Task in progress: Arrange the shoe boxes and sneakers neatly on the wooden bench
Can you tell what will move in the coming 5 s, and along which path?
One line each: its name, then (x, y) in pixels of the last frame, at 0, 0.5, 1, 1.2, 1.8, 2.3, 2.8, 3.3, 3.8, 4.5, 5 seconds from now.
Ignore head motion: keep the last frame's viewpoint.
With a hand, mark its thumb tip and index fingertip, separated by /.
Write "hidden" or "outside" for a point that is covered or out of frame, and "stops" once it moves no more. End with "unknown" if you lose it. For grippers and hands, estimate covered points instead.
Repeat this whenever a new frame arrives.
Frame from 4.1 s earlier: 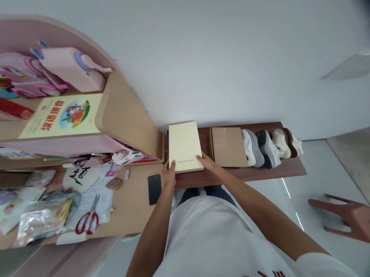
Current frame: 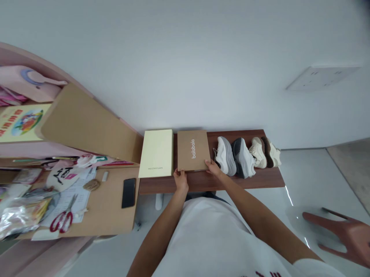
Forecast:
white sneaker with grey sole: (225, 156) (225, 156) (225, 156) (225, 156) (226, 155) (221, 150) (215, 146) stops
white sneaker with grey sole: (243, 158) (243, 158) (243, 158) (243, 158) (242, 157) (236, 152) (232, 146) stops
left hand: (182, 169)/(179, 168) (178, 168)/(177, 166) (178, 170)/(179, 169) (195, 174)/(195, 173) (225, 175)/(222, 171) (223, 169)/(222, 165) (219, 164)/(218, 162) (217, 163)/(217, 162) (218, 164)/(216, 161) (252, 168)/(248, 160) (253, 162)/(253, 159)
right hand: (204, 159)/(204, 157) (200, 160)/(200, 158) (201, 162)/(202, 160) (221, 163)/(218, 163) (247, 174)/(248, 171) (240, 168)/(239, 164) (234, 162)/(233, 161) (230, 162)/(230, 161) (230, 163)/(229, 161) (275, 164)/(275, 160) (273, 163)/(270, 159)

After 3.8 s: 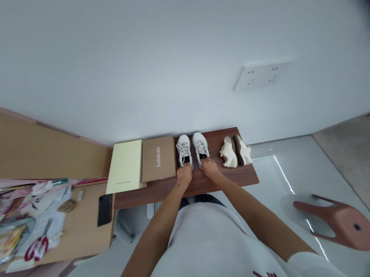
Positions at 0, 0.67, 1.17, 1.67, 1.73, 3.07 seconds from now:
small cream sneaker: (228, 152) (229, 151) (226, 147) (219, 142) (219, 142) (218, 145)
small cream sneaker: (243, 151) (241, 149) (240, 148) (234, 139) (233, 140) (232, 144)
left hand: (189, 170)/(189, 167) (224, 169)/(221, 161) (225, 163)/(226, 159) (222, 156)/(224, 147) (222, 156)/(223, 148) (221, 169)/(221, 159)
right hand: (202, 167)/(202, 165) (247, 163)/(248, 158) (244, 162)/(243, 158) (236, 153)/(234, 150) (235, 153)/(234, 150) (235, 162)/(231, 160)

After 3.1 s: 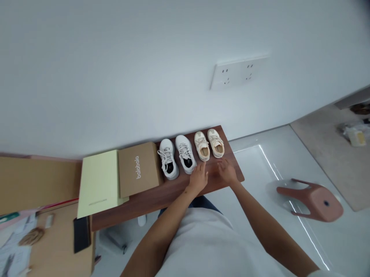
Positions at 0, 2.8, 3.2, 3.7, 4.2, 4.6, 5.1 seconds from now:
pale yellow shoe box: (100, 182) hidden (96, 188) (93, 189) stops
brown shoe box: (139, 168) (139, 168) (139, 168) (135, 172) (138, 168) (118, 172) (124, 178)
left hand: (206, 174)/(206, 163) (88, 230)/(75, 232) (84, 233)/(68, 235) (134, 206)/(133, 192) (128, 193)/(123, 187) (127, 199)/(100, 193) (135, 218)/(128, 197)

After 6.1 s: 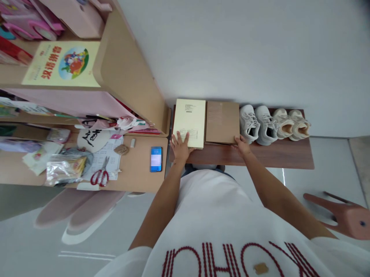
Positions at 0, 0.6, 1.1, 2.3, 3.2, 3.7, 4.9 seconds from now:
small cream sneaker: (298, 125) (298, 125) (298, 125) (298, 125) (304, 119) (312, 127) (315, 129)
left hand: (195, 149)/(186, 134) (216, 152)/(216, 137) (218, 151)/(219, 138) (218, 150)/(216, 138) (230, 153)/(225, 142) (231, 154)/(225, 143) (195, 151)/(183, 143)
right hand: (234, 137)/(234, 134) (245, 142)/(249, 137) (258, 137)/(256, 139) (282, 135)/(284, 134) (296, 131)/(296, 130) (312, 136)/(309, 137) (249, 137)/(252, 128)

